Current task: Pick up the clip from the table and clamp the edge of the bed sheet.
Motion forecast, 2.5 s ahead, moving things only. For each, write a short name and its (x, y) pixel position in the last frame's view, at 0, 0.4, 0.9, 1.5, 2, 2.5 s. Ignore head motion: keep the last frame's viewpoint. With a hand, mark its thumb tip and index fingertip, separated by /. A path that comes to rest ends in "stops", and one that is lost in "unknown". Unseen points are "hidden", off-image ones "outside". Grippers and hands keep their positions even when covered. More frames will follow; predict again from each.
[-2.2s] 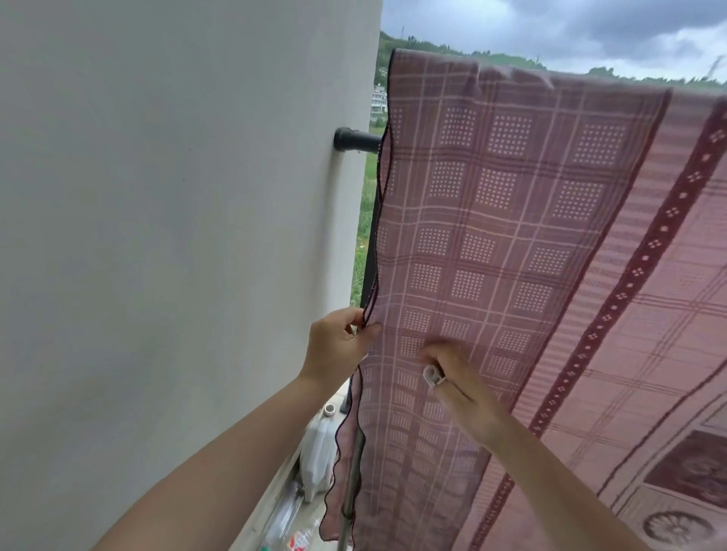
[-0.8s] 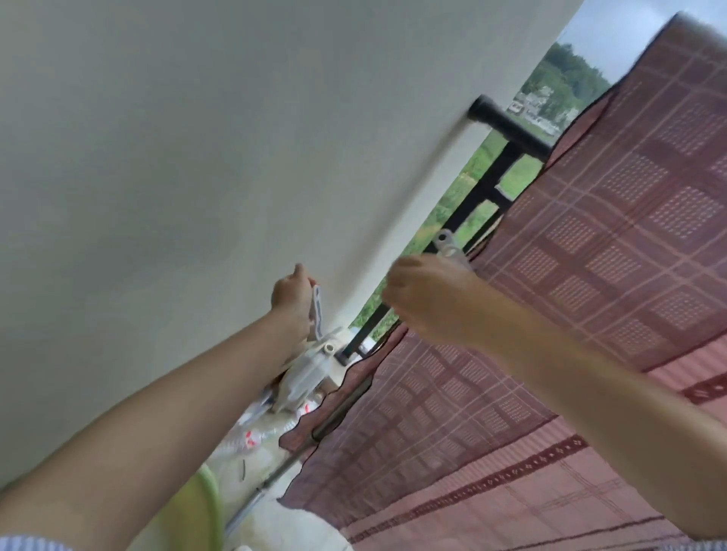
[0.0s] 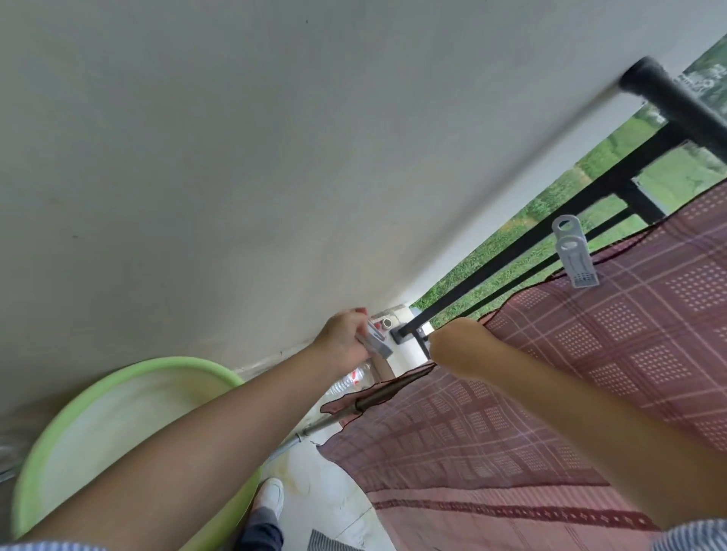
pink patterned bed sheet: (545, 420) (541, 414) (530, 412) (528, 415) (533, 413) (554, 415)
translucent gray plastic clip: (374, 339) (382, 359) (392, 370) (388, 371) (400, 371) (410, 368)
left hand: (364, 336)/(367, 318) (380, 368)/(374, 349) (387, 379)/(380, 366) (379, 376)/(373, 363) (396, 376)/(387, 363) (405, 380)/(402, 354)
right hand: (450, 340)/(443, 345) (438, 347)/(431, 349) (440, 347)/(425, 350) (430, 356)/(417, 359) (431, 354)/(418, 359) (452, 389)/(443, 377)

